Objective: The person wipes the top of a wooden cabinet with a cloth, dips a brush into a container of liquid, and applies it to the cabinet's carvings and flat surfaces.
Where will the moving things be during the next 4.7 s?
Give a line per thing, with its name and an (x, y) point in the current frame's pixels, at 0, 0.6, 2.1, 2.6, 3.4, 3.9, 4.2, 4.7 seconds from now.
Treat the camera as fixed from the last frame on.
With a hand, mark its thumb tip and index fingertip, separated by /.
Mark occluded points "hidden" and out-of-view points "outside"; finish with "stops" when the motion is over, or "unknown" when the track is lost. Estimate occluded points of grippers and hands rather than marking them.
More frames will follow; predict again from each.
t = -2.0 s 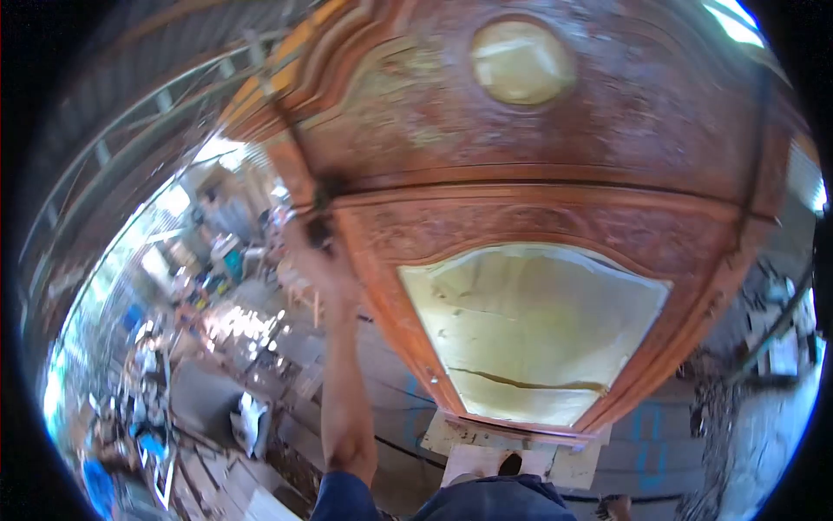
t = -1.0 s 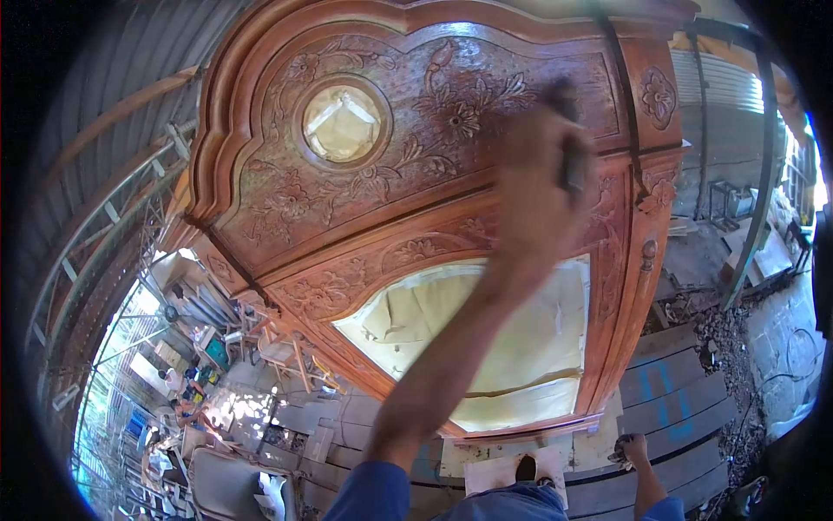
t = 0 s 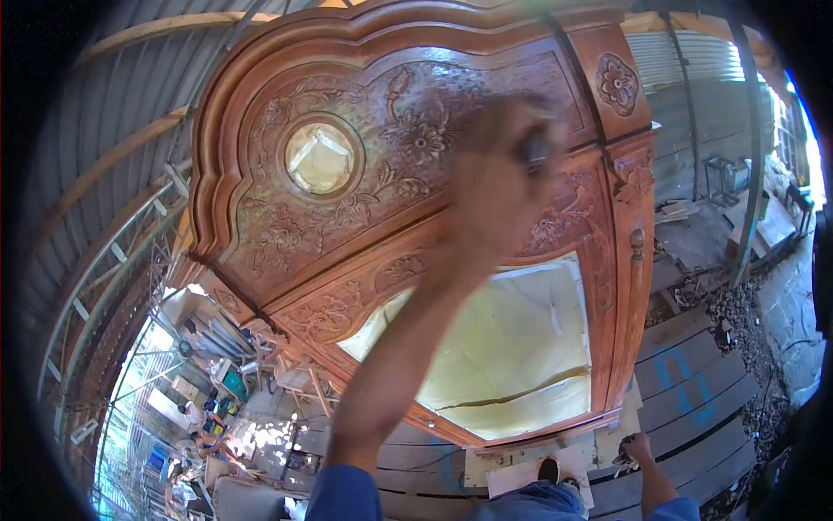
green-handled paintbrush: (534, 137) (327, 107) (216, 323) (210, 323) (203, 322) (205, 348) (215, 355) (211, 345)
left hand: (549, 117)/(525, 114) (327, 111)/(326, 109) (217, 318)/(216, 322) unknown
right hand: (623, 448)/(630, 441) (629, 462)/(626, 468) (626, 455)/(624, 458) unknown

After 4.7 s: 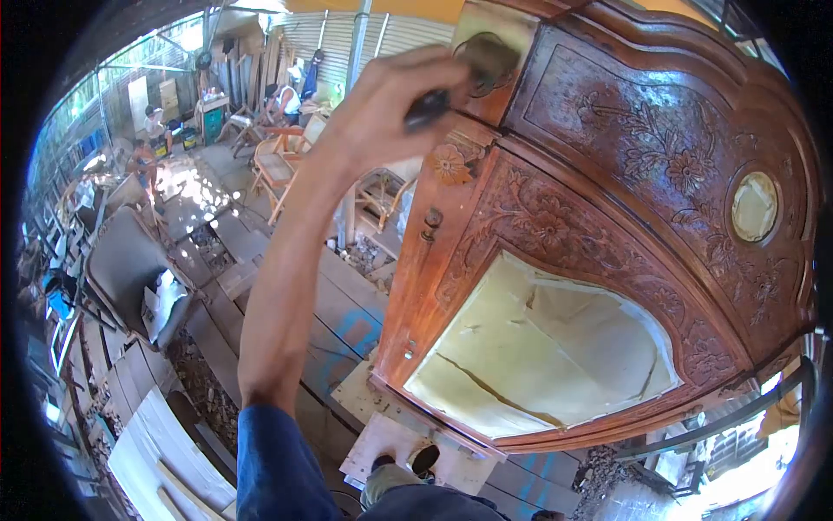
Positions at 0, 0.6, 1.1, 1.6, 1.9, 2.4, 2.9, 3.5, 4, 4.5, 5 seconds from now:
green-handled paintbrush: (453, 89) (480, 27) (438, 64) (453, 46) (449, 104) (435, 56) (458, 109) (453, 110) (485, 50) (625, 90) (622, 140)
left hand: (437, 102)/(449, 90) (467, 26)/(481, 21) (427, 65)/(437, 57) (448, 39)/(456, 42) (430, 121)/(438, 114) (419, 72)/(421, 65) (456, 105)/(456, 104) (437, 115)/(451, 113) (474, 84)/(476, 73) (622, 102)/(643, 68) (631, 153)/(615, 136)
right hand: (542, 516)/(539, 520) (520, 509)/(516, 511) (528, 509)/(524, 511) (523, 512)/(519, 512) (522, 512)/(519, 516) (526, 503)/(523, 507) (529, 501)/(526, 505) (527, 506)/(524, 510) (528, 500)/(525, 505) (513, 505)/(517, 504) (510, 505)/(510, 504)

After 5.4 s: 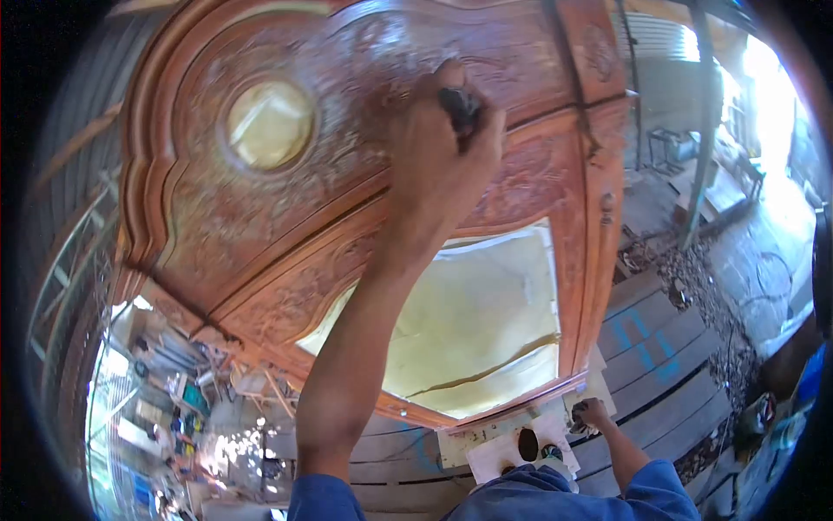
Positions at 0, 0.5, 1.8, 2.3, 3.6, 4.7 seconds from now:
green-handled paintbrush: (458, 107) (567, 64) (665, 32) (660, 69) (661, 57) (636, 40)
dark stained cloth: (581, 415) (607, 457) (601, 457) hidden (581, 455) (586, 417)
left hand: (486, 112)/(471, 109) (573, 37)/(565, 46) (669, 36)/(666, 27) (648, 103)/(676, 95) (652, 90)/(673, 86) (635, 68)/(648, 54)
right hand: (575, 413)/(580, 409) (606, 452)/(607, 452) (601, 450)/(605, 449) (596, 441)/(601, 440) (588, 448)/(594, 444) (590, 410)/(588, 410)

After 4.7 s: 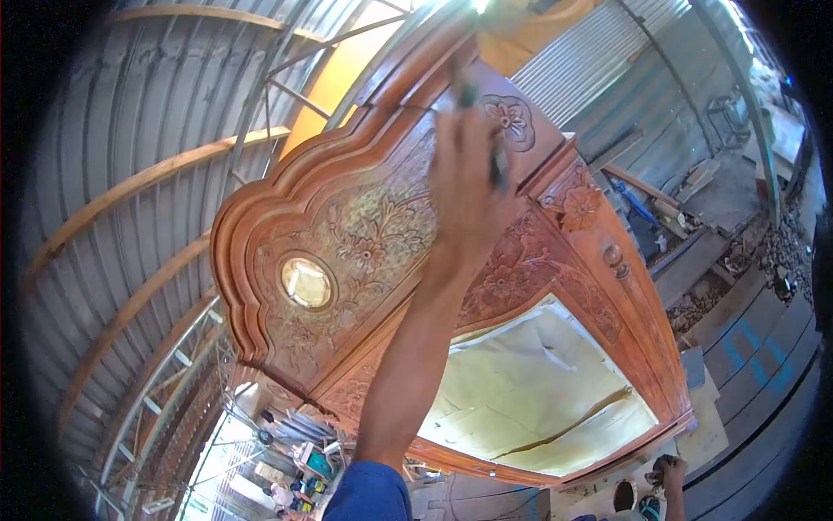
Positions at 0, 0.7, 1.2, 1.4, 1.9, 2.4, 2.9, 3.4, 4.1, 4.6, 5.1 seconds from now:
green-handled paintbrush: (476, 117) (416, 174) (416, 177) (416, 176) (429, 46) (300, 209) (241, 220) (245, 359) (274, 277) (357, 209) (355, 223)
dark stained cloth: (659, 472) (669, 467) (680, 477) (682, 479) (672, 482) (669, 464) (664, 444) hidden hidden (670, 460) (677, 487)
left hand: (500, 144)/(493, 122) (440, 188)/(430, 186) (406, 208)/(399, 205) (409, 206)/(400, 204) (441, 34)/(430, 38) (295, 220)/(287, 221) (236, 217)/(232, 216) (250, 349)/(246, 350) (286, 277)/(278, 277) (365, 213)/(357, 212) (360, 217)/(354, 219)
right hand: (664, 464)/(661, 464) (672, 458)/(671, 456) (680, 470)/(679, 468) (680, 472)/(682, 468) (674, 472)/(674, 469) (680, 468)/(678, 470) (662, 432)/(659, 435) (675, 453)/(673, 461) (677, 473)/(673, 477) (670, 453)/(669, 451) (677, 480)/(678, 477)

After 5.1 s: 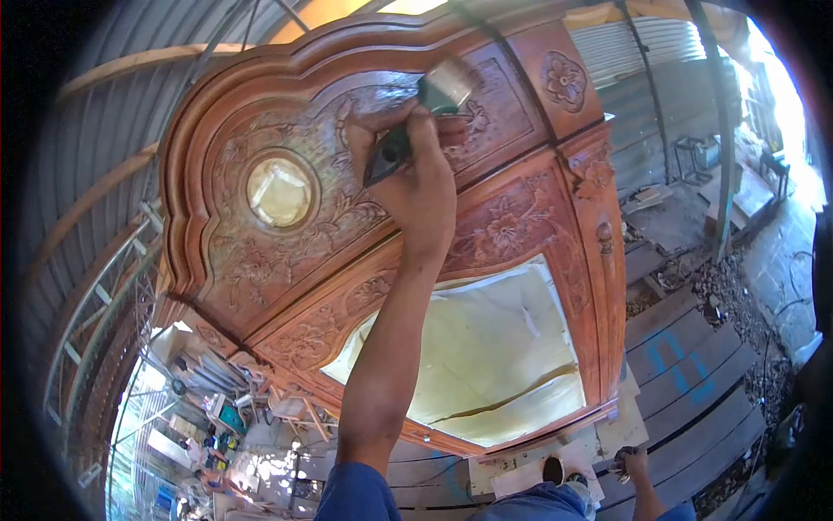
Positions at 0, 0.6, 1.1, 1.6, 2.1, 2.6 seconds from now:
green-handled paintbrush: (423, 111) (393, 214) (319, 277) (208, 351) (192, 331) (209, 251)
dark stained cloth: (622, 462) (624, 477) (630, 423) hidden hidden hidden
left hand: (433, 106)/(424, 105) (392, 234)/(376, 230) (339, 279)/(325, 274) (214, 344)/(211, 343) (195, 331)/(192, 327) (220, 252)/(208, 253)
right hand: (621, 455)/(622, 453) (623, 467)/(623, 465) (628, 415)/(628, 414) (638, 427)/(637, 431) (630, 438)/(627, 442) (632, 444)/(628, 447)

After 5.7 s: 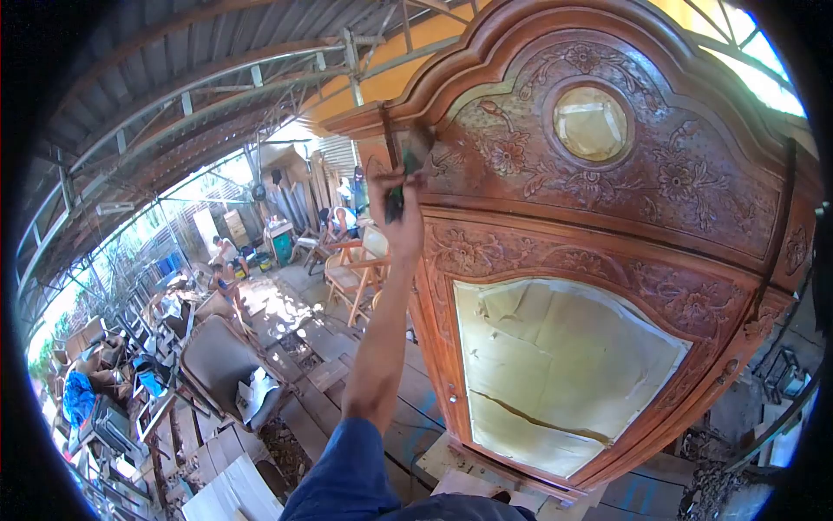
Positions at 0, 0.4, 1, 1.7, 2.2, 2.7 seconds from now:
green-handled paintbrush: hidden hidden (758, 176) (766, 217) (717, 252) (427, 350)

